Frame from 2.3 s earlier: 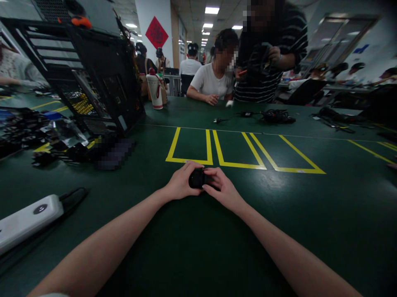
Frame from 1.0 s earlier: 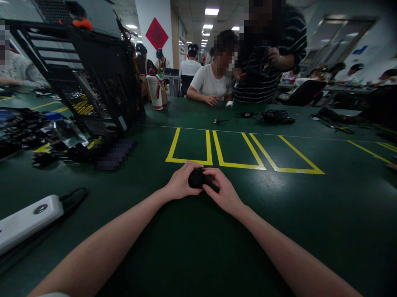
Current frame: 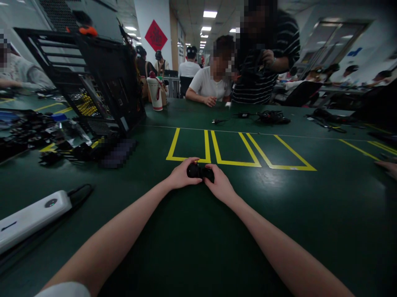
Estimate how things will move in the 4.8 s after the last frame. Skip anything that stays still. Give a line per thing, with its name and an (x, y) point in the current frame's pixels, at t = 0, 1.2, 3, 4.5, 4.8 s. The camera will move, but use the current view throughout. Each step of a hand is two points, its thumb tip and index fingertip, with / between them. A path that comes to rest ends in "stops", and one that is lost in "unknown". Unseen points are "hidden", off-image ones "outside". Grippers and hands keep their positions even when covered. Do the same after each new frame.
small black rounded object: (195, 171) outside (97, 233) (195, 169) (195, 170)
left hand: (201, 181)/(200, 161) outside/(165, 287) (117, 231)/(124, 209) (201, 178)/(203, 159) (201, 179)/(204, 160)
right hand: (207, 178)/(205, 167) outside/(159, 274) (270, 262)/(265, 244) (203, 176)/(200, 166) (204, 174)/(201, 167)

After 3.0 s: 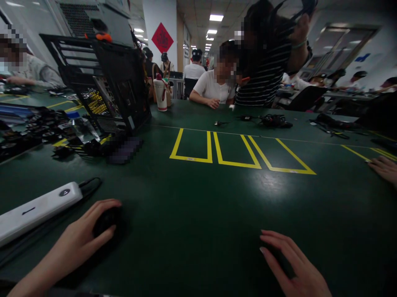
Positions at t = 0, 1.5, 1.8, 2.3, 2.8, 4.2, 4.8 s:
small black rounded object: (107, 220) (197, 168) (197, 168) (199, 171) stops
left hand: (124, 220)/(130, 201) (202, 175)/(205, 158) (202, 177)/(206, 159) stops
right hand: (264, 254)/(260, 239) (204, 174)/(201, 165) stops

